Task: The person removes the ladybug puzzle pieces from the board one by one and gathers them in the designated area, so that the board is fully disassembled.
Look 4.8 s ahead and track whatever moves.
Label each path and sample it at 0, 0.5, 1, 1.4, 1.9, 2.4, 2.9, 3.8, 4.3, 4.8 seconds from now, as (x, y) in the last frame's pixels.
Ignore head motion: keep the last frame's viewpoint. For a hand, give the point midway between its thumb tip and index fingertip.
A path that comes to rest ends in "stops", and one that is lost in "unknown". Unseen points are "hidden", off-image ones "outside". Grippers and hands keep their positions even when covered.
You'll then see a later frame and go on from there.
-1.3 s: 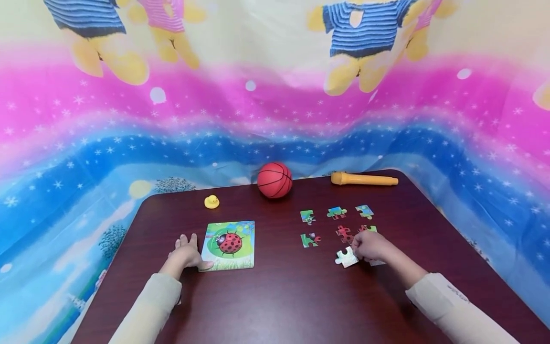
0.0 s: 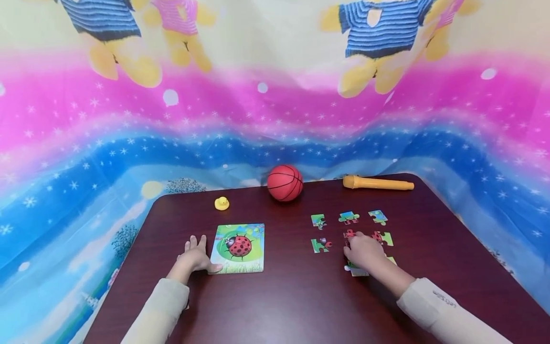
green and white puzzle corner piece: (220, 266) (220, 266) (220, 266) (220, 266) (220, 266) (220, 266) (220, 266) (220, 263) (220, 258) (235, 250)
right hand: (350, 250) (313, 239) (268, 234) (255, 235) (238, 240) (228, 251) (227, 259) (227, 256) (226, 252) (241, 242)

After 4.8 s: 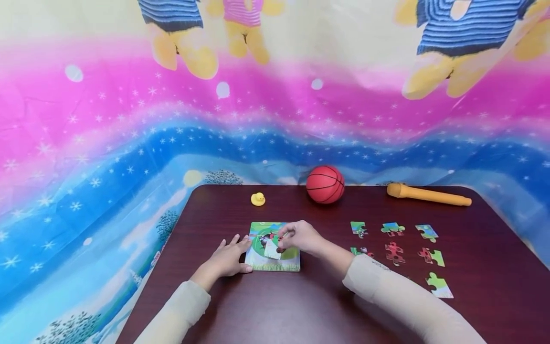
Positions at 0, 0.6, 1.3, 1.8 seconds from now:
green and white puzzle corner piece: (272, 249) (303, 250) (350, 263) (365, 278)
right hand: (280, 243) (310, 243) (358, 258) (372, 273)

